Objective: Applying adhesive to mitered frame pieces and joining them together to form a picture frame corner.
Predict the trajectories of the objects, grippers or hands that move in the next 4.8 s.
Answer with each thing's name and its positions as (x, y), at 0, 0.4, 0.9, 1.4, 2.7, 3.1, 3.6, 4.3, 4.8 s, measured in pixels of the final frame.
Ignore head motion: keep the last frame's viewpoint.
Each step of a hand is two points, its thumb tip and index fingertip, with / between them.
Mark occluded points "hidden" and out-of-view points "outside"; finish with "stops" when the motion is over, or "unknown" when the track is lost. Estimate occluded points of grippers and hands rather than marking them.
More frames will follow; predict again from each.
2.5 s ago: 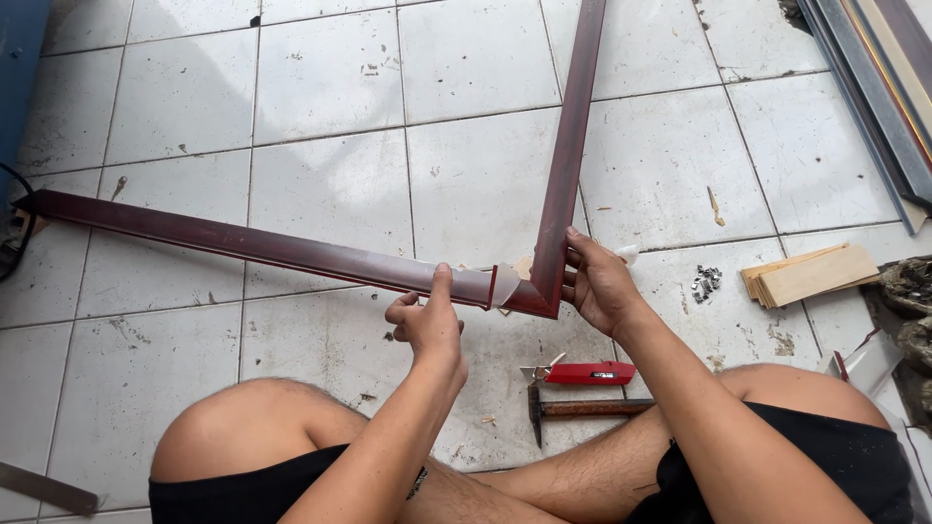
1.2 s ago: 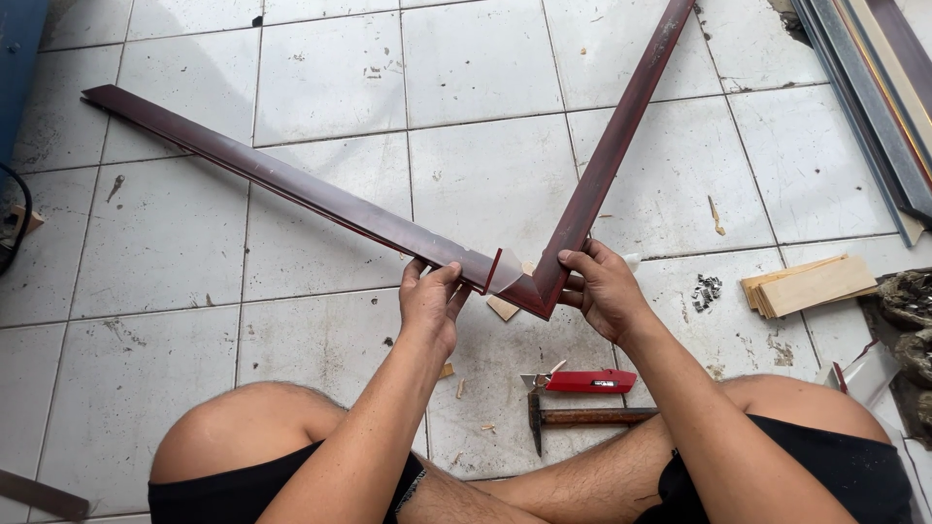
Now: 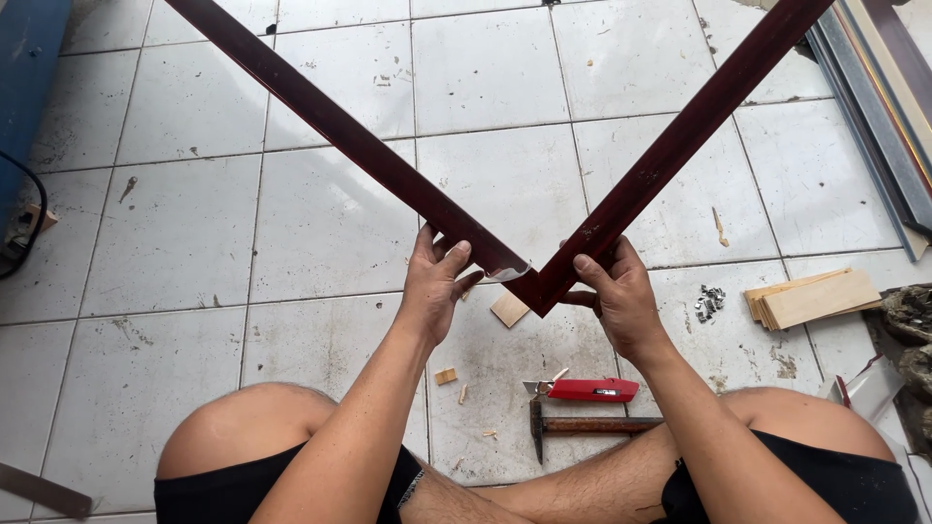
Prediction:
dark red L-shaped picture frame section: (542, 294) (539, 292) (547, 291) (545, 282) (542, 287) (538, 290) (533, 274) stops
left hand: (470, 248)/(446, 216) (473, 240)/(448, 208) (468, 251)/(444, 230) (467, 241)/(444, 224) (473, 243)/(445, 226) (476, 236)/(449, 201) (510, 230)/(448, 166) (552, 271)/(535, 193) (543, 276)/(528, 245)
right hand: (579, 258)/(585, 242) (579, 257)/(584, 245) (578, 247)/(580, 236) (579, 238)/(578, 236) (577, 246)/(578, 241) (580, 262)/(590, 249) (578, 270)/(594, 252) (549, 286)/(580, 272) (543, 287)/(566, 272)

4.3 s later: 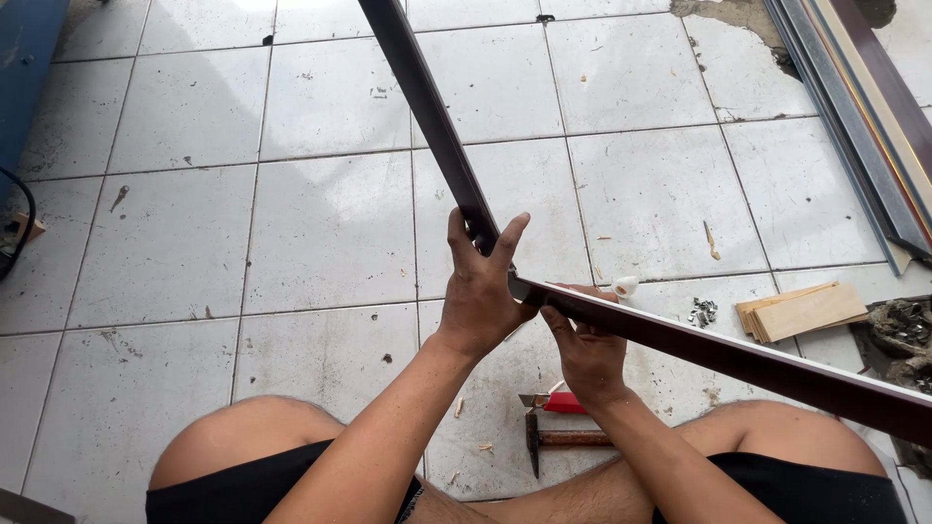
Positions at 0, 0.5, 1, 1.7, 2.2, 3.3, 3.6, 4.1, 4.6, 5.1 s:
small white glue bottle: (623, 287) (623, 287) (623, 287) (623, 287) (623, 287) (623, 287) (625, 288) (572, 280) (566, 302) (564, 302)
left hand: (541, 290)/(524, 214) (532, 295)/(518, 265) (528, 303)/(526, 271) (528, 297)/(525, 273) (532, 295)/(520, 272) (528, 308)/(509, 271) (527, 306)/(506, 270) (524, 310)/(516, 279) stops
right hand: (538, 306)/(568, 293) (533, 307)/(555, 293) (531, 307)/(543, 298) (532, 311)/(543, 284) (531, 310)/(537, 280) (664, 291)/(691, 256) (614, 289)/(631, 271) (564, 296)/(560, 279) (563, 318)/(557, 302) (558, 316)/(554, 299)

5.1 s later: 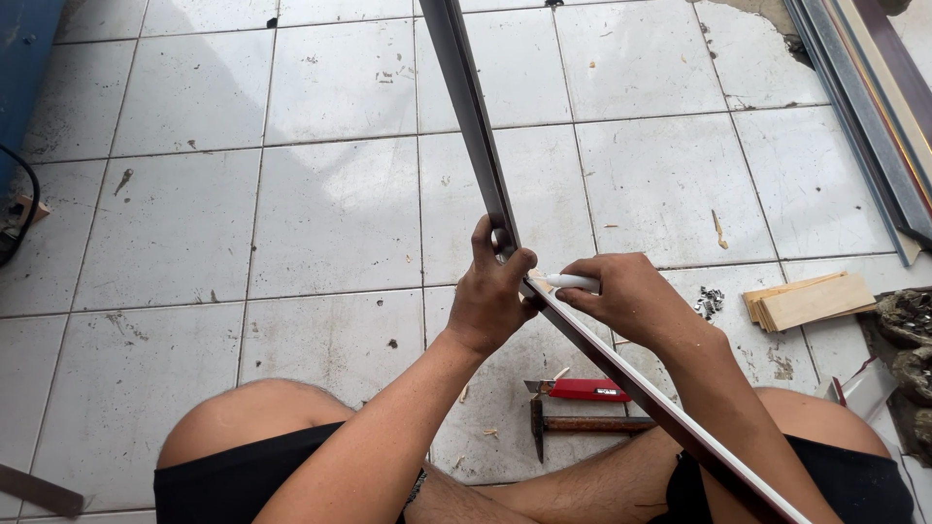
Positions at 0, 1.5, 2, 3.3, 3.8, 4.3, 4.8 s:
dark red L-shaped picture frame section: (532, 287) (530, 286) (529, 286) (525, 281) (518, 276) (518, 269) (519, 268)
small white glue bottle: (577, 282) (572, 281) (571, 281) (646, 263) stops
left hand: (532, 290)/(524, 261) (529, 291)/(525, 264) (530, 291)/(524, 263) (531, 285)/(519, 258) (523, 282)/(514, 254) (525, 294)/(518, 220) (504, 217)/(468, 208)
right hand: (569, 298)/(565, 281) (565, 298)/(558, 285) (562, 298)/(558, 283) (662, 272)/(668, 233) (531, 333)/(537, 270) (542, 306)/(538, 271) (558, 294)/(557, 268)

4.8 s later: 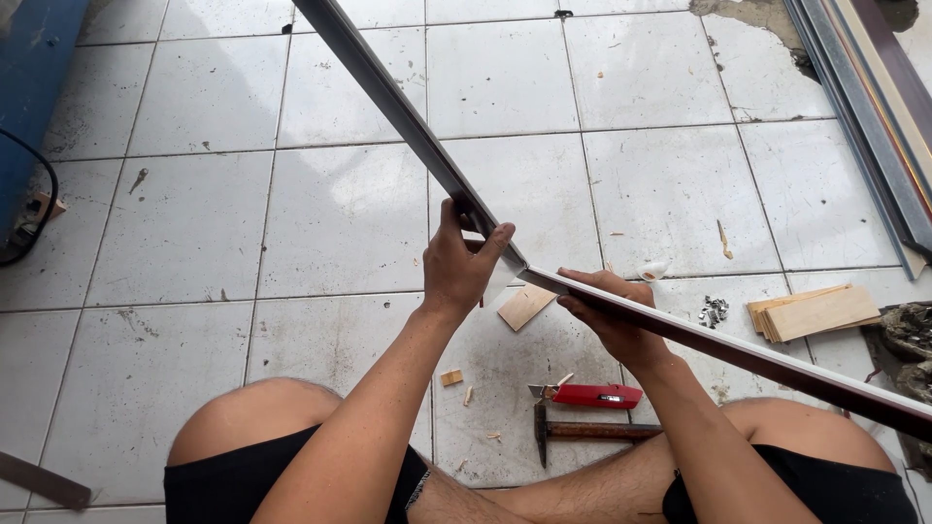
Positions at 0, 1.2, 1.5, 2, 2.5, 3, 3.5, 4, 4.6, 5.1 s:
dark red L-shaped picture frame section: (526, 274) (522, 289) (521, 292) (523, 290) (527, 288) (529, 284) (529, 282) (527, 287) (522, 301) (538, 296)
left hand: (511, 222)/(476, 213) (508, 222)/(474, 224) (507, 222)/(474, 226) (507, 223)/(476, 227) (508, 224)/(478, 228) (509, 223)/(477, 228) (508, 224)/(477, 230) (514, 221)/(477, 214) (518, 242)/(473, 214) (519, 257)/(494, 227)

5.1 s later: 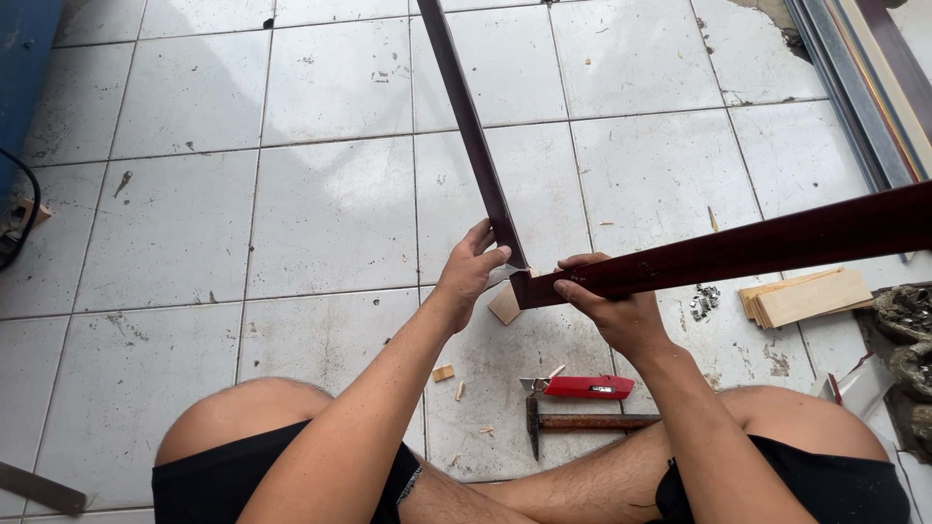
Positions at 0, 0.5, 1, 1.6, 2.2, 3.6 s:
dark red L-shaped picture frame section: (529, 291) (541, 284) (559, 275) (570, 266) (575, 279) (576, 273)
left hand: (508, 252)/(484, 223) (523, 245)/(502, 222) (580, 273)/(566, 217) (600, 285)/(574, 231) (548, 277)/(533, 258) (513, 225)/(476, 213)
right hand: (555, 289)/(562, 268) (564, 279)/(573, 262) (568, 266)/(580, 253) (561, 268)/(577, 293) (594, 282)/(570, 226) (584, 243)/(576, 232)

